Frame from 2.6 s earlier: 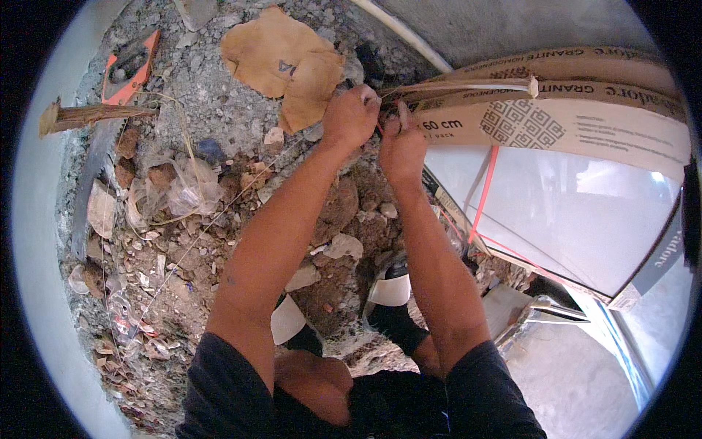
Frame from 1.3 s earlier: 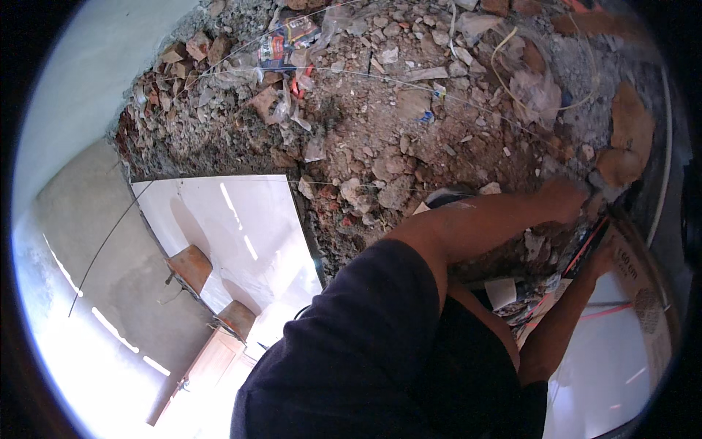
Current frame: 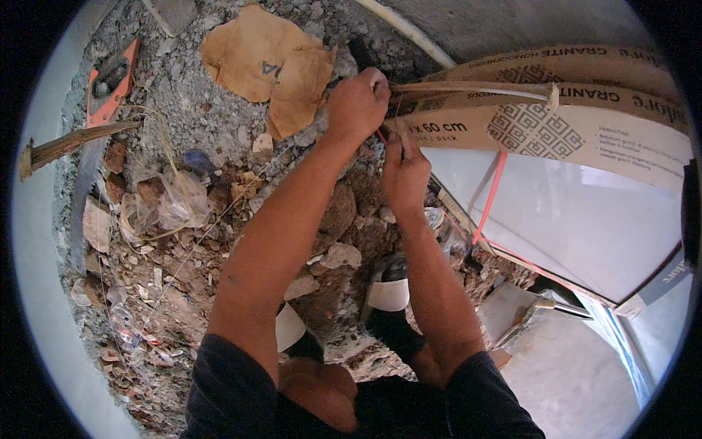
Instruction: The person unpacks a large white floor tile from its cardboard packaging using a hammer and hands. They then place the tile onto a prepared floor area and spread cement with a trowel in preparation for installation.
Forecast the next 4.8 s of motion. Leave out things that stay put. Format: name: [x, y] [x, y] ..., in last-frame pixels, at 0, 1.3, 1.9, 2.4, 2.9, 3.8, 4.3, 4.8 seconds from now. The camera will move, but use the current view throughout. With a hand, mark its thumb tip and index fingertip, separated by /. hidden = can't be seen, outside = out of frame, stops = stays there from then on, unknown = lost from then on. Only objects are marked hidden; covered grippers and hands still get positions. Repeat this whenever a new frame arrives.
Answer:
thin guide string: [393, 105] [380, 115] [375, 112] [376, 104] [419, 84] [424, 85] [394, 102] [374, 115]
left hand: [385, 86]/[381, 83] [378, 104]/[373, 104] [367, 100]/[378, 98] [378, 102]/[387, 91] [400, 80]/[389, 79] [401, 84]/[399, 86] [393, 78]/[383, 82] [358, 120]/[363, 107]
right hand: [394, 138]/[398, 121] [373, 163]/[368, 142] [366, 139]/[359, 130] [366, 115]/[357, 109] [466, 122]/[446, 98] [482, 124]/[478, 114] [440, 174]/[426, 168] [402, 112]/[398, 114]

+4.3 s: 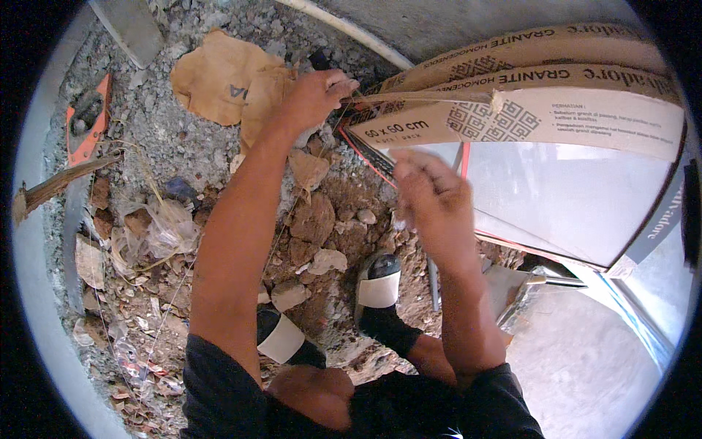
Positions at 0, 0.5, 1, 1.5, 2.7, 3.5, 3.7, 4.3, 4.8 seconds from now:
thin guide string: [356, 110] [340, 123] [336, 138] [332, 125] [341, 118] [328, 101] [340, 94] [344, 101] [349, 97]
left hand: [354, 86]/[346, 90] [326, 130]/[329, 118] [320, 172]/[324, 156] [288, 143]/[300, 138] [336, 105]/[344, 115] [322, 61]/[327, 76] [326, 79]/[321, 86] [324, 79]/[332, 73] [339, 83]/[338, 72]
right hand: [406, 171]/[393, 167] [366, 117]/[363, 119] [358, 114]/[357, 111] [356, 117]/[359, 109] [360, 120]/[361, 106] [352, 121]/[356, 112] [352, 121]/[355, 111] [350, 123]/[359, 110] [346, 130]/[359, 109]

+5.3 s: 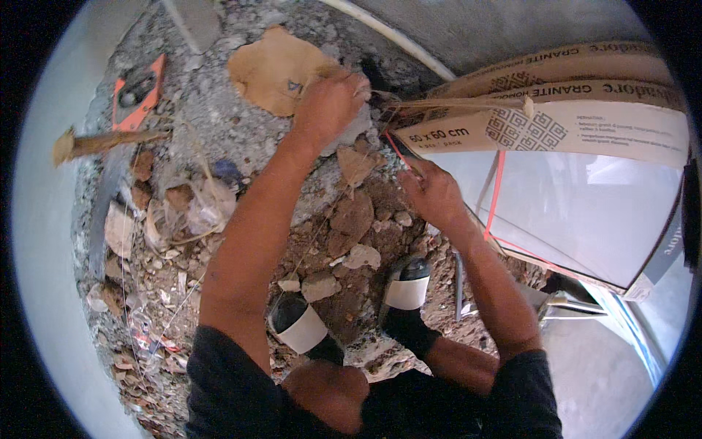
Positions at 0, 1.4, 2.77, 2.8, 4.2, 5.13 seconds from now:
metal hatchet hammer: [458, 269] hidden [560, 165] [561, 149] [554, 140] hidden
thin guide string: [382, 97] [243, 377] stops
light wooden stake: [461, 104] hidden [424, 86] [425, 86] hidden hidden
left hand: [367, 93]/[362, 84] [274, 321]/[260, 313] [388, 107]/[384, 99] [389, 106]/[385, 99] [408, 103]/[408, 104] [403, 98]/[404, 96]
right hand: [408, 177]/[412, 161] [454, 232]/[457, 215] [539, 217]/[542, 186] [545, 200]/[550, 166] [554, 117]/[550, 102] unknown

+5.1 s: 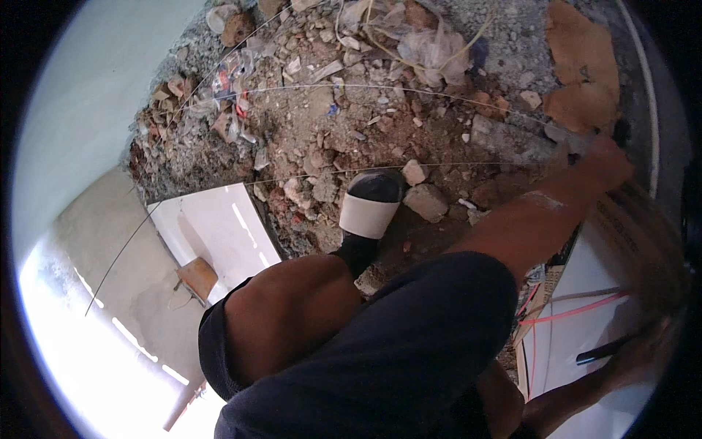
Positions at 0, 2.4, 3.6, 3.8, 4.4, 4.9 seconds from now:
metal hatchet hammer: hidden hidden hidden hidden [521, 294] [504, 294]
light wooden stake: hidden hidden [637, 200] [638, 200] [640, 184] [629, 176]
left hand: [612, 175]/[613, 174] [495, 166]/[500, 160] [610, 174]/[608, 163] [612, 177]/[612, 163] [609, 173]/[609, 159] [607, 170]/[607, 154]

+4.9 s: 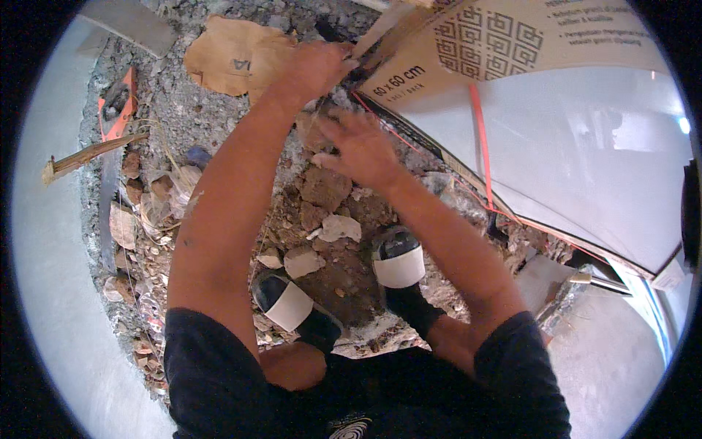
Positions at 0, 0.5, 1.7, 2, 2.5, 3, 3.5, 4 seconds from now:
tan angular stone: [313, 132] [359, 93] [354, 66] [356, 64] [350, 79] hidden hidden hidden
left hand: [355, 63]/[345, 54] [353, 60]/[342, 51] [356, 60]/[342, 53] [352, 58]/[346, 50] [355, 62]/[346, 53] [139, 287]/[128, 263] [256, 359]/[247, 369] [251, 350]/[240, 360]
right hand: [327, 153]/[333, 123] [352, 107]/[361, 100] [349, 79]/[353, 80] [340, 89]/[367, 67] [330, 106]/[339, 93] [390, 189]/[386, 173] [289, 216]/[273, 204] [339, 187]/[324, 163]

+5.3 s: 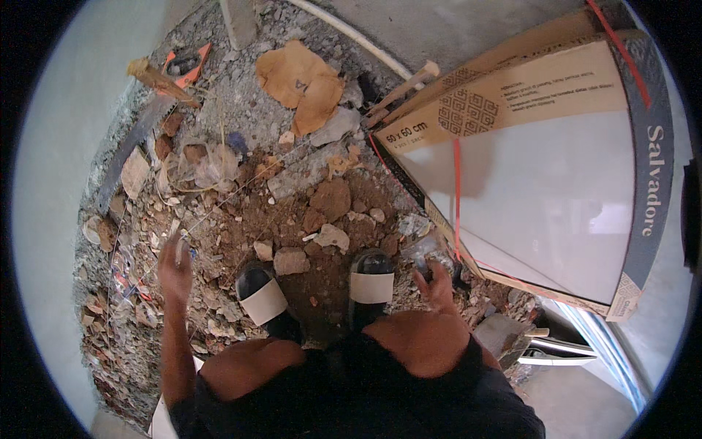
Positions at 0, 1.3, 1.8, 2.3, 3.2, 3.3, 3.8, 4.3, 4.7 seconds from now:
metal hatchet hammer: [428, 261] [388, 168] [446, 200] [495, 103] [468, 94] [479, 92] [441, 138] [410, 193] [416, 204]
light wooden stake: [400, 90] [400, 90] [400, 90] [407, 88] [406, 96] [408, 94] [413, 97] hidden hidden
left hand: [184, 255]/[176, 242] [226, 275]/[223, 276] [244, 228]/[236, 217] [384, 116]/[378, 107] [380, 117]/[373, 110] [380, 118]/[373, 110] [381, 122]/[378, 115] [201, 343]/[186, 349] [204, 346]/[188, 351]
right hand: [415, 270]/[428, 258] [382, 191]/[386, 173] [439, 224]/[443, 208] [480, 140]/[494, 109] [464, 126]/[475, 97] [467, 125]/[476, 99] [438, 164]/[441, 140] [409, 216]/[410, 195] [413, 229]/[415, 211]

